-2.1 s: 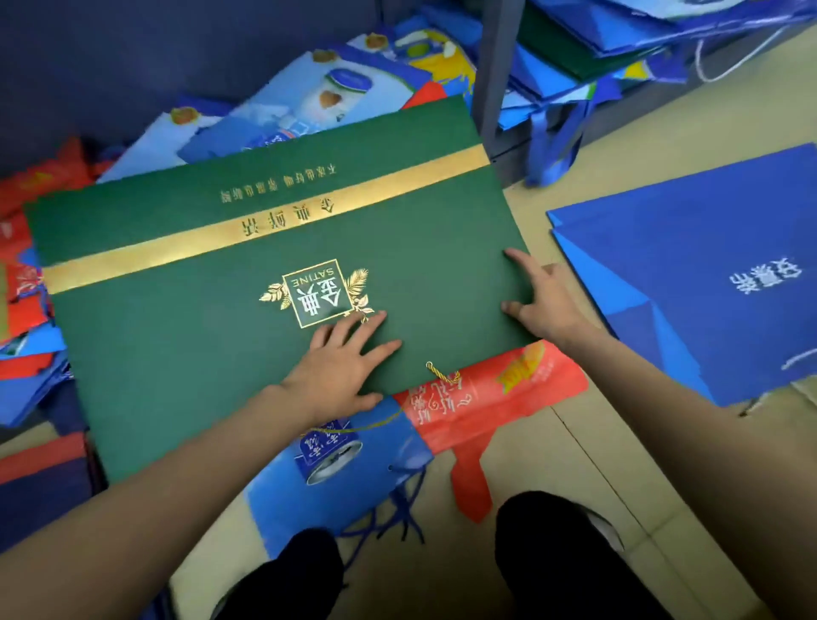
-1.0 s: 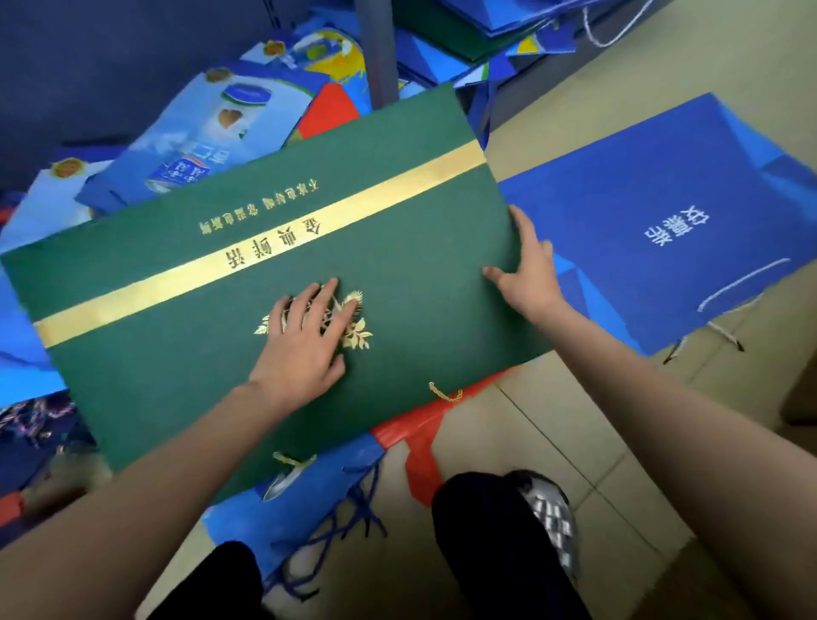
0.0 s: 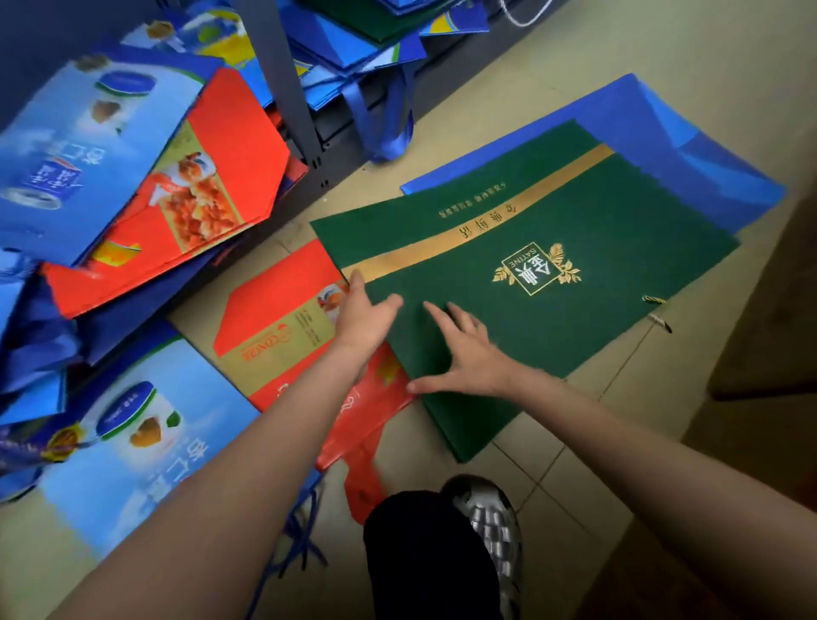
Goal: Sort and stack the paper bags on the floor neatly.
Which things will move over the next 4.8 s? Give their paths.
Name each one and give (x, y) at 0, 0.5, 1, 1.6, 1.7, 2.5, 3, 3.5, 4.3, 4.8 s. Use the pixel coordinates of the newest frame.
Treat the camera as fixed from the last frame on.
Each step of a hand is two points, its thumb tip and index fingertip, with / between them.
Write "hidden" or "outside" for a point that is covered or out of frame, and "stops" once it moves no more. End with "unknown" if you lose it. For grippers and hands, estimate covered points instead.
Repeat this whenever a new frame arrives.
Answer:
green paper bag with gold stripe: (517, 268) (545, 251) (539, 228) (392, 280) stops
light blue almond drink bag: (153, 447) (153, 447) (178, 478) (158, 481) (183, 470) outside stops
light blue almond drink bag: (83, 147) (83, 147) (83, 147) (83, 147) (83, 147) (83, 147) (63, 164) (148, 237) (259, 346) (320, 406)
light blue almond drink bag: (10, 288) (10, 288) (10, 288) (10, 288) (10, 288) (27, 377) (26, 346) outside outside outside
left hand: (403, 297)/(355, 271) (335, 352)/(324, 325) (259, 405)/(266, 375) (19, 492)/(36, 430) outside outside (35, 422)/outside (89, 437)/(7, 354) (74, 401)/(4, 316) (7, 327)/outside
right hand: (407, 385)/(425, 300) (449, 360)/(430, 305) (447, 323)/(442, 279) (263, 417)/(230, 386) (284, 421)/(255, 396) (141, 357)/(115, 308) (99, 249)/(101, 210) (231, 303)/(217, 260) unknown

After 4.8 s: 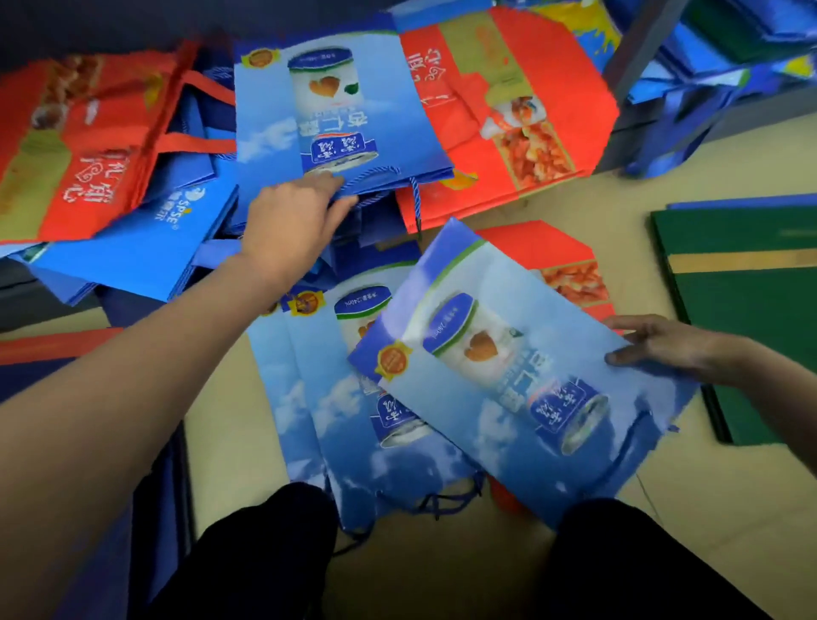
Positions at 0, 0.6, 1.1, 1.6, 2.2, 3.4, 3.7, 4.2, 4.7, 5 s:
light blue almond drink bag: (517, 377) (486, 435) (486, 435) (486, 435) (486, 435) hidden hidden hidden hidden hidden
light blue almond drink bag: (334, 115) (430, 246) (389, 219) (436, 65) (450, 367) (370, 379) (343, 383) (350, 371) (332, 371) (337, 368)
left hand: (352, 187)/(329, 178) (482, 355)/(468, 341) (316, 355)/(325, 275) (298, 222)/(249, 149) (350, 410)/(329, 369) (312, 387)/(285, 349) (287, 378)/(257, 356) (304, 367)/(279, 339) (326, 398)/(315, 355) (349, 351)/(343, 317)
right hand: (605, 365)/(581, 344) (547, 276)/(522, 282) (492, 265)/(493, 218) (524, 58)/outside (499, 350)/(503, 293) (402, 350)/(427, 304) (379, 335)/(378, 299) (401, 329)/(414, 293) (403, 350)/(395, 321) (438, 275)/(442, 245)

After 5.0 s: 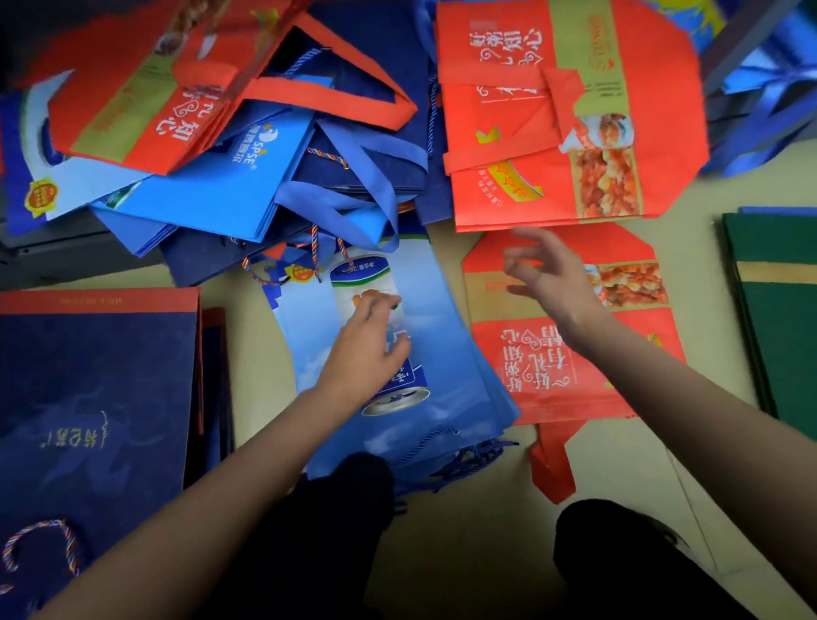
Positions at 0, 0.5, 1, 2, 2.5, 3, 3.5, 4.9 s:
red congee tote bag: (568, 109) (583, 141) (607, 360) (574, 326) (608, 298) (617, 291) stops
red congee tote bag: (166, 83) (166, 83) (166, 83) (166, 83) (166, 83) (166, 83) (168, 80) (244, 136)
left hand: (404, 330)/(399, 296) (484, 263)/(519, 172) (516, 368)/(547, 324) (529, 355)/(524, 318) (526, 341)/(536, 307) (300, 175)/(274, 100) (205, 129)/(197, 134) (436, 225)/(420, 224)
right hand: (504, 261)/(510, 230) (618, 226)/(644, 214) (696, 311)/(692, 269) (655, 335)/(684, 287) (678, 299)/(694, 251) (486, 208)/(497, 153) (448, 202)/(466, 150) (473, 164)/(487, 141)

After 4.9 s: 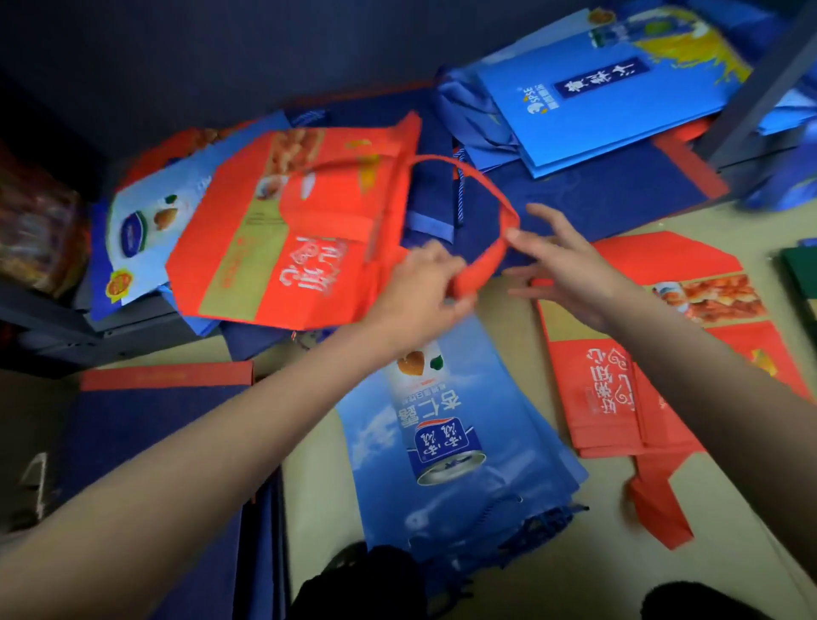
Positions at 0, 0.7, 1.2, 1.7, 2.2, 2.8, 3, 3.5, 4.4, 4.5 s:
red congee tote bag: (294, 230) (483, 298) (690, 304) (674, 356) (651, 344) stops
bright blue SPSE pear juice bag: (198, 320) (198, 320) (198, 320) (198, 320) (198, 320) (298, 255) (328, 289) (514, 345) (502, 415) (475, 422)
light blue almond drink bag: (153, 224) (153, 224) (153, 224) (153, 224) (153, 224) (153, 224) (153, 224) (387, 233) stops
left hand: (472, 294)/(456, 292) (399, 259)/(393, 216) (502, 247)/(510, 197) (490, 368)/(518, 321) (429, 293)/(418, 223) (332, 321)/(340, 254) (388, 382)/(395, 303) (379, 338)/(384, 263) (370, 310)/(378, 264) (365, 312)/(376, 265)
right hand: (503, 234)/(516, 208) (583, 291)/(584, 238) (729, 196)/(754, 125) (749, 317)/(757, 279) (561, 242)/(587, 198) (416, 217)/(437, 198) (465, 229)/(493, 174) (584, 287)/(580, 261) (569, 361)/(541, 326) (547, 374)/(519, 338)

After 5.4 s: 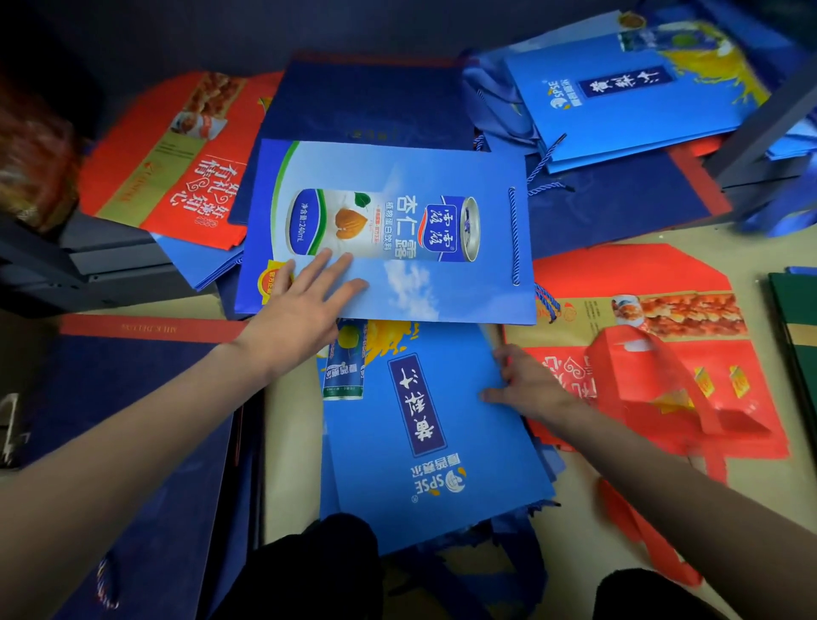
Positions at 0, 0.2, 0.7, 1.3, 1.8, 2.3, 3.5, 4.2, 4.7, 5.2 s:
bright blue SPSE pear juice bag: (421, 409) (468, 408) (651, 370) stops
light blue almond drink bag: (389, 230) (386, 231) (493, 402) (432, 390) (435, 397) (431, 392) (368, 397) (362, 404) stops
navy paper bag with red trim: (364, 112) (364, 112) (364, 112) (364, 112) (364, 112) (364, 112) (364, 112) (364, 133) (393, 223) (375, 56)
left hand: (310, 343)/(346, 294) (304, 324)/(343, 281) (390, 423)/(413, 424) (335, 390)/(313, 368) (407, 419)/(362, 387) (387, 379)/(341, 374) (337, 385)/(308, 337) (385, 236)/(383, 216) (341, 313)/(330, 268) (310, 211)/(301, 201)
right hand: (476, 394)/(486, 361) (536, 375)/(531, 356) (559, 292)/(563, 250) (490, 367)/(496, 318) (461, 399)/(489, 327) (446, 385)/(486, 323) (451, 390)/(442, 343) (506, 269)/(500, 270) (500, 280)/(517, 216) (530, 107)/outside

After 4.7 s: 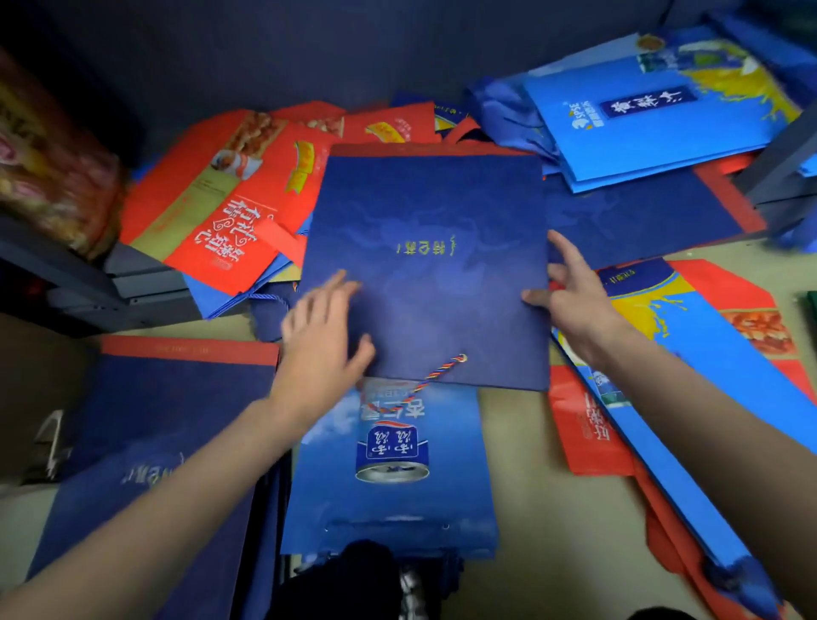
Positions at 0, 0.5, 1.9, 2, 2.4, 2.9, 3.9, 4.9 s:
navy paper bag with red trim: (428, 256) (426, 106) (123, 538) (125, 503) (163, 435) (138, 441) (124, 485) (259, 440)
red congee tote bag: (230, 194) (230, 194) (174, 295) (171, 255) (274, 205) (285, 224) (411, 190) (609, 414)
left hand: (369, 336)/(357, 292) (339, 237)/(330, 227) (283, 451)/(239, 387) (289, 442)/(247, 380) (318, 362)/(303, 321) (296, 338)/(285, 334) (295, 364)/(297, 343) (509, 396)/(496, 348)
right hand: (525, 301)/(541, 238) (555, 136)/(575, 28) (260, 339)/(262, 342) (271, 295)/(279, 302) (348, 260)/(340, 236) (364, 260)/(356, 235) (508, 220)/(502, 200) (703, 426)/(734, 364)

